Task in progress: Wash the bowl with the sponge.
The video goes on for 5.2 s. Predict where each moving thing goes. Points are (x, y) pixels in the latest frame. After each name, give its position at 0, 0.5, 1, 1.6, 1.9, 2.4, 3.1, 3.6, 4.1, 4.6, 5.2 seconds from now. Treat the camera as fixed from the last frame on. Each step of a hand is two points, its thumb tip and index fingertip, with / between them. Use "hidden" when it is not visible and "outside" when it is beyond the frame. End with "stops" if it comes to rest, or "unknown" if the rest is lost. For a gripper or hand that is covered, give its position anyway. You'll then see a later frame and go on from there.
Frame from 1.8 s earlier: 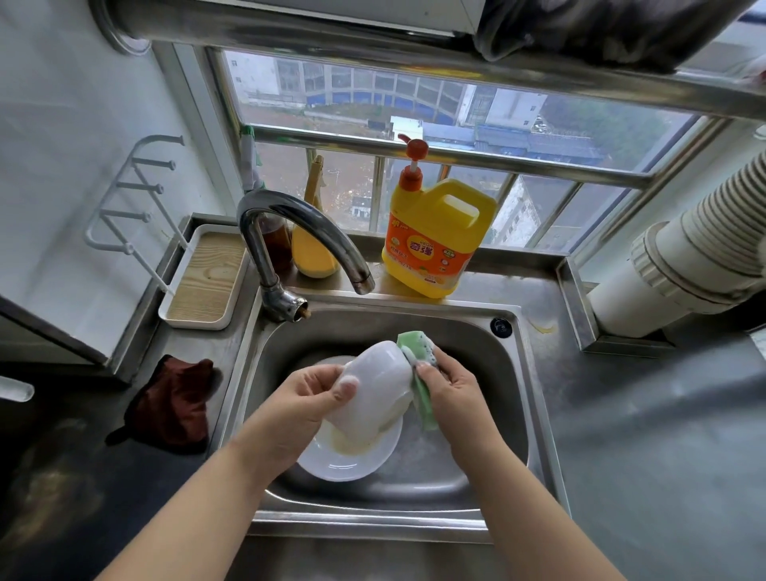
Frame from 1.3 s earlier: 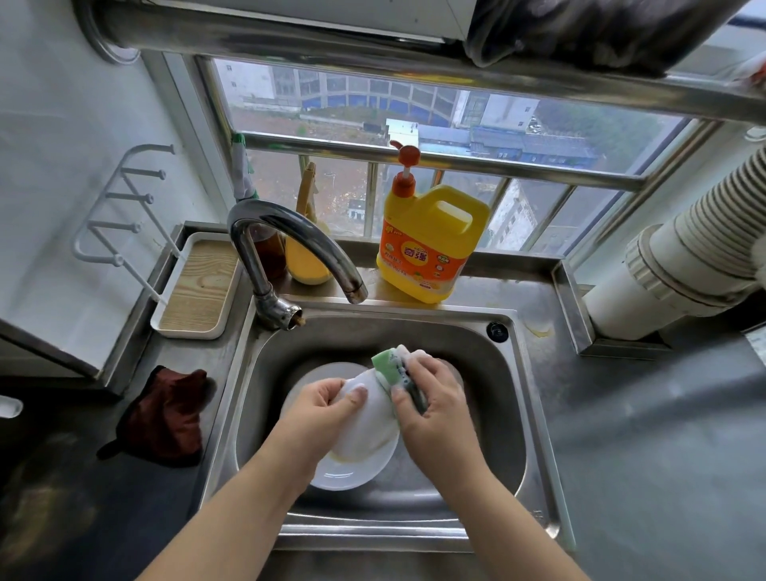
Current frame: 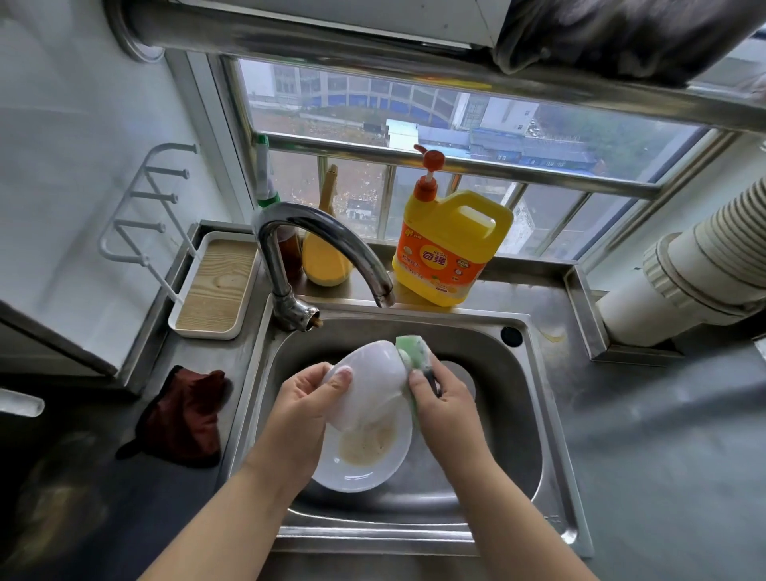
small white bowl: (367, 383) (348, 390) (348, 392) (363, 389) (387, 380) (398, 377) (403, 387) (406, 374) (385, 369) stops
green sponge: (418, 362) (386, 354) (402, 372) (382, 365) (421, 351) (440, 354) (429, 352) (432, 338) (422, 343) (420, 341) (401, 342)
left hand: (353, 372)/(349, 393) (337, 376)/(333, 394) (322, 394)/(345, 381) (362, 384)/(373, 390) (381, 372)/(390, 382) (386, 368)/(390, 377) (386, 377)/(402, 387) (393, 363)/(400, 382) (372, 356)/(368, 379) (373, 350)/(363, 370) (375, 352)/(365, 373)
right hand: (409, 367)/(403, 343) (383, 363)/(385, 330) (403, 369)/(406, 344) (376, 375)/(383, 333) (416, 364)/(423, 332) (432, 369)/(434, 340) (426, 366)/(429, 328) (428, 345)/(433, 317) (418, 353)/(423, 322) (412, 351)/(420, 316) (397, 354)/(402, 311)

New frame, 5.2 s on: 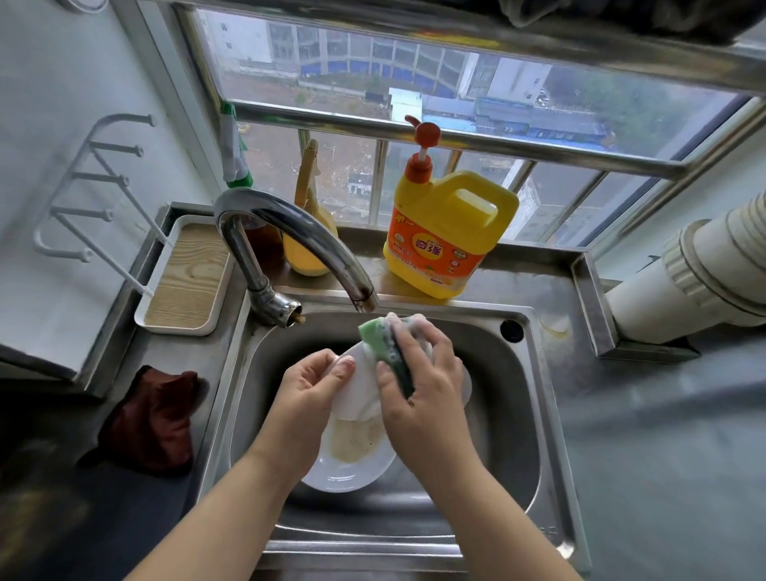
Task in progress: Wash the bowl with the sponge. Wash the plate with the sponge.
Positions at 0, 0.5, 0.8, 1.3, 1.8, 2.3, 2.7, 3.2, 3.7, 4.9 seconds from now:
small white bowl: (363, 380) (376, 378) (381, 389) (378, 382) (365, 397) (362, 395) (370, 400) (405, 406) (442, 376) (449, 382)
green sponge: (385, 350) (429, 363) (427, 353) (436, 366) (407, 424) (402, 424) (409, 395) (442, 475) (448, 444) (424, 436)
white plate: (347, 436) (347, 436) (347, 436) (347, 436) (347, 436) (347, 436) (347, 436) (347, 436) (347, 436) (341, 420)
left hand: (356, 361)/(344, 384) (362, 368)/(373, 373) (373, 373)/(380, 368) (354, 360)/(368, 365) (343, 369)/(355, 374) (342, 373)/(355, 376) (358, 379)/(368, 387) (408, 421)/(407, 417) (369, 400)/(370, 379) (290, 449)/(272, 442)
right hand: (380, 365)/(388, 313) (424, 361)/(427, 332) (421, 365)/(431, 325) (427, 374)/(436, 340) (397, 450)/(401, 402) (394, 452)/(399, 409) (398, 414)/(405, 373) (437, 478)/(420, 395) (444, 442)/(444, 405) (416, 446)/(431, 400)

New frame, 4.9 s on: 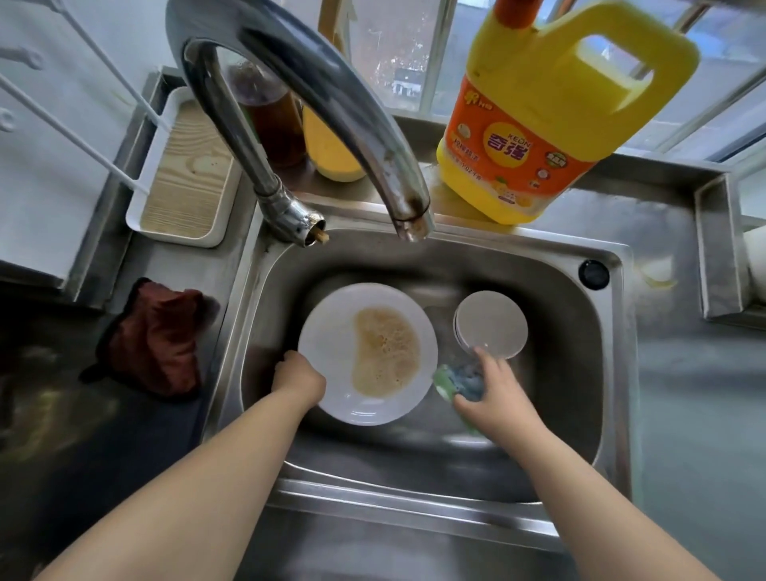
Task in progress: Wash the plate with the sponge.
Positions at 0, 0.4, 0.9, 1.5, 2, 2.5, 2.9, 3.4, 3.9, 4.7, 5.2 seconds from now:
green sponge: (461, 385) (438, 419) (451, 429) (469, 436) (375, 421) (451, 384) (445, 404) (441, 396) (441, 393) (397, 409) (389, 416)
white plate: (367, 353) (372, 356) (373, 354) (364, 382) (404, 384) (408, 376) (396, 364) (399, 361) (387, 360) (385, 348) (387, 362)
left hand: (312, 377)/(294, 367) (312, 375)/(290, 368) (323, 375)/(327, 349) (320, 366)/(331, 355) (340, 406)/(340, 380) (338, 390)/(347, 360) (326, 373)/(335, 353) (327, 367)/(337, 348) (312, 359)/(330, 342) (361, 405)/(364, 340) (348, 414)/(353, 340)
right hand: (451, 394)/(473, 345) (424, 408)/(440, 360) (435, 422)/(447, 367) (457, 433)/(474, 375) (366, 443)/(374, 395) (458, 402)/(451, 359) (455, 441)/(438, 414) (456, 435)/(438, 404) (441, 418)/(441, 396) (387, 442)/(397, 406) (390, 450)/(378, 413)

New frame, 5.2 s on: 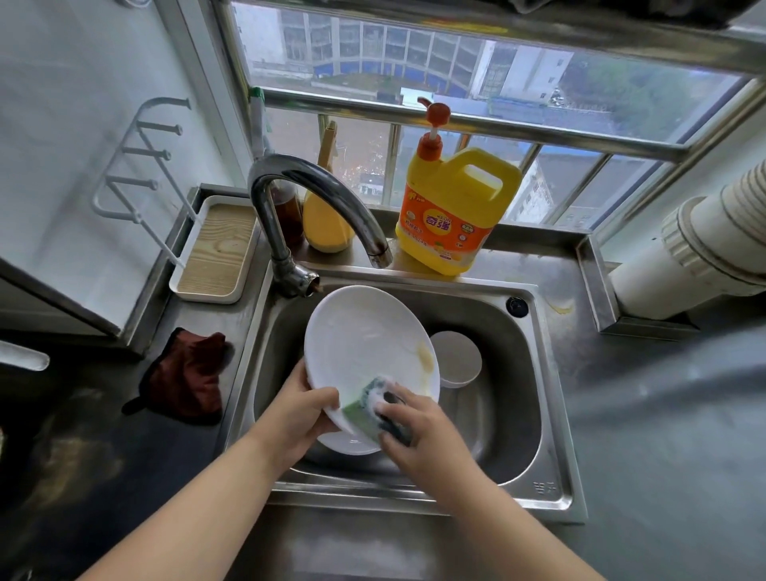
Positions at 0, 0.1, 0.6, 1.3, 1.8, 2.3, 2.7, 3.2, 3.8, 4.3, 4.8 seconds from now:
green sponge: (375, 410) (410, 401) (411, 393) (373, 385) (361, 382) (365, 398) (412, 390) (377, 394) (390, 398) stops
left hand: (345, 404)/(345, 354) (341, 402)/(342, 359) (339, 396)/(344, 361) (354, 400)/(364, 369) (344, 390)/(357, 363) (328, 359)/(340, 347) (310, 351)/(324, 348) (351, 381)/(361, 348) (348, 389)/(365, 344) (346, 389)/(353, 341) (341, 386)/(343, 342)
right hand: (377, 435)/(367, 410) (411, 418)/(402, 398) (411, 414)/(403, 394) (368, 400)/(367, 375) (358, 404)/(353, 375) (373, 420)/(366, 392) (397, 431)/(408, 384) (388, 421)/(385, 387) (407, 420)/(396, 383) (384, 422)/(387, 388) (390, 416)/(380, 385)

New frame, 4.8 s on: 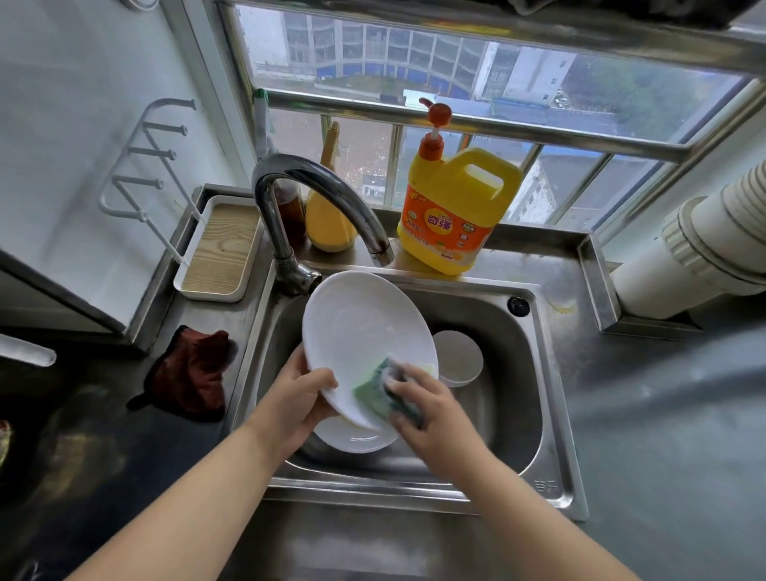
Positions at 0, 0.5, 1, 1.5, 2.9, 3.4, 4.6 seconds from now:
green sponge: (387, 394) (386, 387) (373, 388) (369, 395) (383, 306) (342, 353) (415, 313)
white plate: (370, 350) (375, 355) (380, 359) (382, 360) (388, 371) (384, 361) (386, 364)
left hand: (343, 383)/(345, 340) (340, 386)/(347, 354) (342, 385)/(347, 345) (341, 385)/(347, 334) (350, 402)/(353, 330) (347, 389)/(351, 329) (351, 387)/(346, 329)
right hand: (391, 413)/(381, 383) (383, 414)/(377, 380) (374, 414)/(364, 379) (373, 423)/(362, 384) (382, 322)/(381, 290) (356, 380)/(340, 353) (422, 331)/(412, 305)

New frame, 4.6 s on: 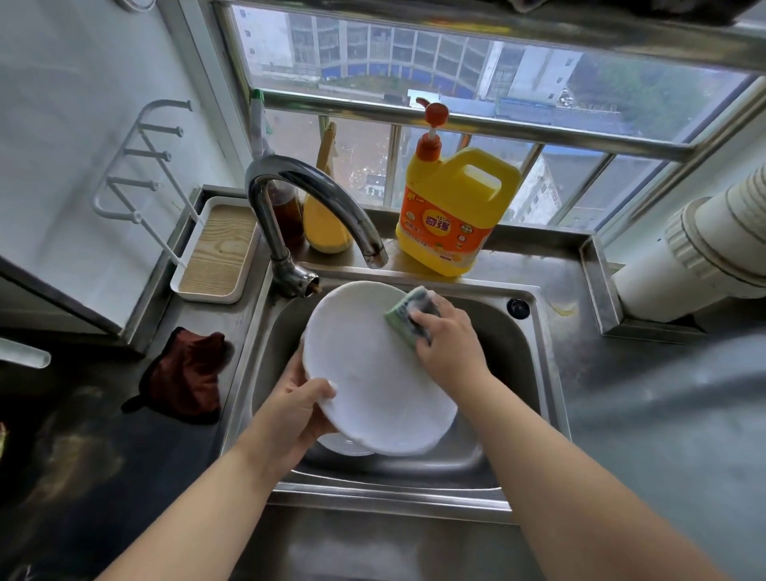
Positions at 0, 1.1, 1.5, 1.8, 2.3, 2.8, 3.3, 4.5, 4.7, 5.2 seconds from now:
green sponge: (412, 315) (355, 315) (395, 298) (368, 311) (357, 369) (370, 337) (446, 383) (428, 403) (455, 350) (441, 305)
white plate: (381, 368) (393, 370) (388, 375) (389, 379) (376, 363) (385, 371) (356, 358) (406, 369) (385, 377) (396, 376)
left hand: (344, 391)/(340, 332) (359, 390)/(355, 326) (362, 402)/(359, 331) (357, 395)/(356, 326) (338, 393)/(339, 326) (352, 396)/(351, 324) (312, 370)/(308, 325) (374, 383)/(380, 400) (359, 349)/(374, 363) (369, 338)/(387, 345)
right hand: (419, 333)/(409, 307) (354, 335)/(356, 297) (385, 307)/(398, 276) (366, 327)/(370, 293) (363, 394)/(350, 364) (373, 355)/(367, 326) (454, 399)/(440, 368) (437, 398)/(408, 349) (464, 364)/(447, 310) (436, 314)/(450, 279)

